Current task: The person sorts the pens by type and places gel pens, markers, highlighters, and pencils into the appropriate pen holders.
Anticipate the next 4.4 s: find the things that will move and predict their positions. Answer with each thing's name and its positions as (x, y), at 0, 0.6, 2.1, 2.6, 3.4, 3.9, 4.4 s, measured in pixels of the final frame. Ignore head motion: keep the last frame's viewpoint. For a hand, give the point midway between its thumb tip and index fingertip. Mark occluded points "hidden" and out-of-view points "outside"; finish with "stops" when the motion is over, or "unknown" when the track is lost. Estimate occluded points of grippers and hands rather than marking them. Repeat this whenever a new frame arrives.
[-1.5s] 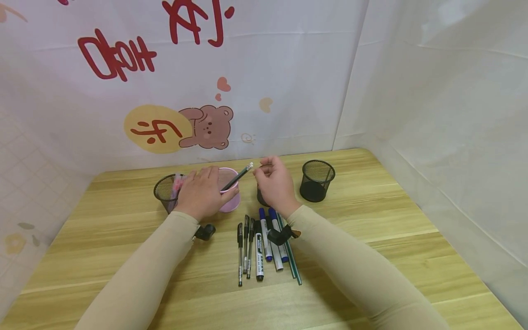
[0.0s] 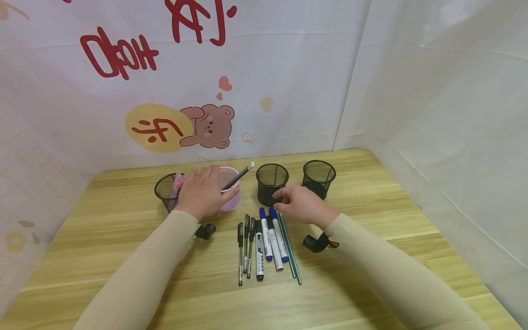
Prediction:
right hand: (274, 204) (279, 216) (281, 219) (286, 219) stops

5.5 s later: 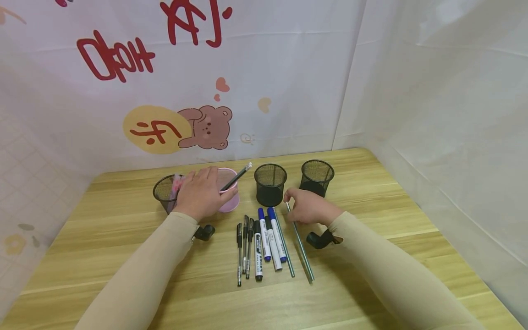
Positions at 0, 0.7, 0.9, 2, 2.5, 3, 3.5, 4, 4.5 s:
green pencil with white eraser: (300, 242) (292, 229) (286, 220) (277, 173) (273, 164) (265, 164) (257, 168) (249, 171) (242, 175)
right hand: (289, 213) (288, 197) (290, 188) (301, 157) (298, 150) (291, 151) (282, 154) (273, 157) (262, 161)

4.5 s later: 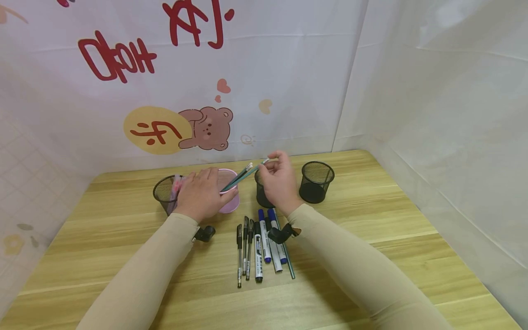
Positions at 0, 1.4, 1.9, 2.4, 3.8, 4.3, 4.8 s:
right hand: (263, 162) (251, 166) (250, 167) (259, 176) (276, 216) stops

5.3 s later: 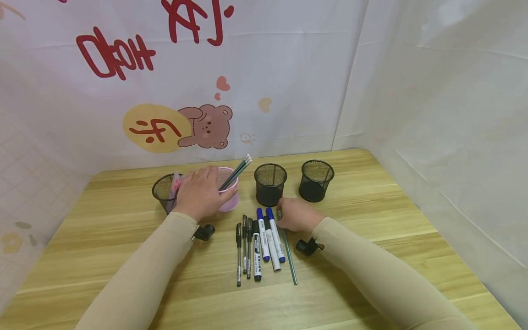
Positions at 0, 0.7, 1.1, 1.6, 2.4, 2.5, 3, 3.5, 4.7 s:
green pencil with white eraser: (288, 250) (290, 255) (290, 256) (291, 257) (297, 244) (296, 241) (292, 237) (282, 225) (274, 188)
right hand: (279, 219) (283, 222) (282, 222) (282, 223) (280, 214) (280, 213) (276, 206) (274, 192) (293, 161)

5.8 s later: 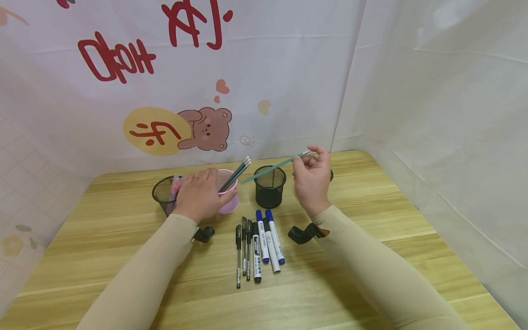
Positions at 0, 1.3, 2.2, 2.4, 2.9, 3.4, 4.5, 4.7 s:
green pencil with white eraser: (276, 167) (258, 167) (246, 174) (244, 174) (240, 176) (238, 178) stops
right hand: (302, 153) (279, 153) (266, 157) (264, 158) (259, 161) (254, 163) (249, 165) (249, 166)

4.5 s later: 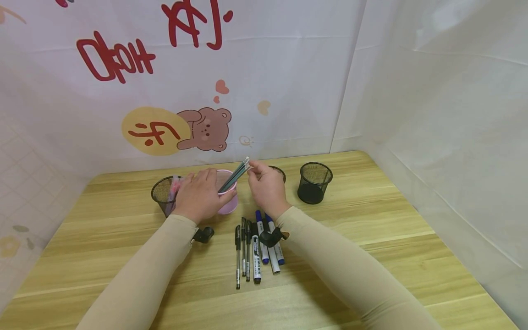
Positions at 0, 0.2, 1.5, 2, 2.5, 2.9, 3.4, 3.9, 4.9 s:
right hand: (249, 166) (248, 166) (267, 165) (271, 165) (268, 169) (268, 171) (268, 173) stops

